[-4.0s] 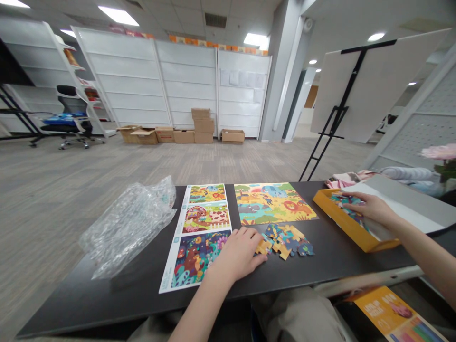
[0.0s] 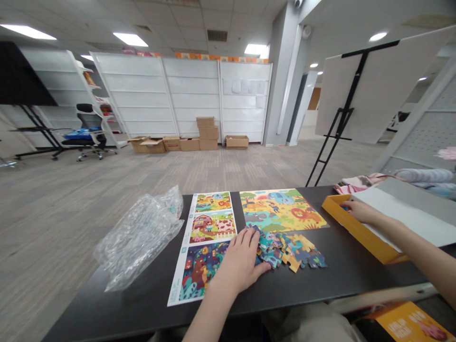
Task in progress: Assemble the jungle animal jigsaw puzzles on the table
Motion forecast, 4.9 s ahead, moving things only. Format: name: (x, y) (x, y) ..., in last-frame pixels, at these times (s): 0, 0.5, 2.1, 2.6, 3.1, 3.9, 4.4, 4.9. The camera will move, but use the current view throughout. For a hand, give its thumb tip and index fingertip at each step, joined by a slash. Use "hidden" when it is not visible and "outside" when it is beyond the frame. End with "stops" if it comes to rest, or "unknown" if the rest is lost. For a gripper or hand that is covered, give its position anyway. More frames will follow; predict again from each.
blue and yellow puzzle piece bunch: hidden (351, 205) hidden hidden (379, 230) (372, 228) (378, 216) (386, 201)

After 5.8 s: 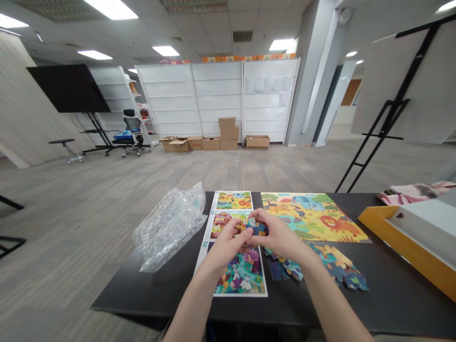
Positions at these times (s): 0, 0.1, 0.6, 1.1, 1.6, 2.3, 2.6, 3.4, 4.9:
blue and yellow puzzle piece bunch: (252, 228) (253, 227) (257, 224) (256, 226) (259, 225) (258, 220) (258, 222) (259, 240) (258, 237)
left hand: (256, 228)/(250, 227) (258, 228)/(251, 228) (263, 227)/(255, 213) (263, 235)/(257, 215) (262, 232)/(257, 217) (253, 224)/(248, 209) (249, 224)/(245, 209) (255, 240)/(258, 229) (263, 243)/(263, 224)
right hand: (248, 238)/(248, 222) (252, 240)/(250, 222) (264, 228)/(260, 218) (263, 228)/(262, 221) (265, 222)/(269, 221) (273, 214)/(277, 216) (278, 212)/(278, 214) (266, 232)/(265, 229) (262, 227)/(263, 222)

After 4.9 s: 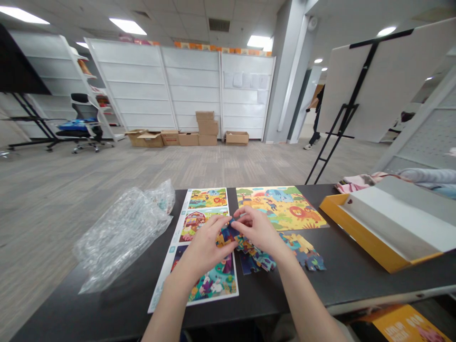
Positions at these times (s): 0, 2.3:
left hand: (234, 240)/(235, 221) (226, 249)/(230, 230)
right hand: (233, 223)/(235, 218) (368, 224)/(355, 219)

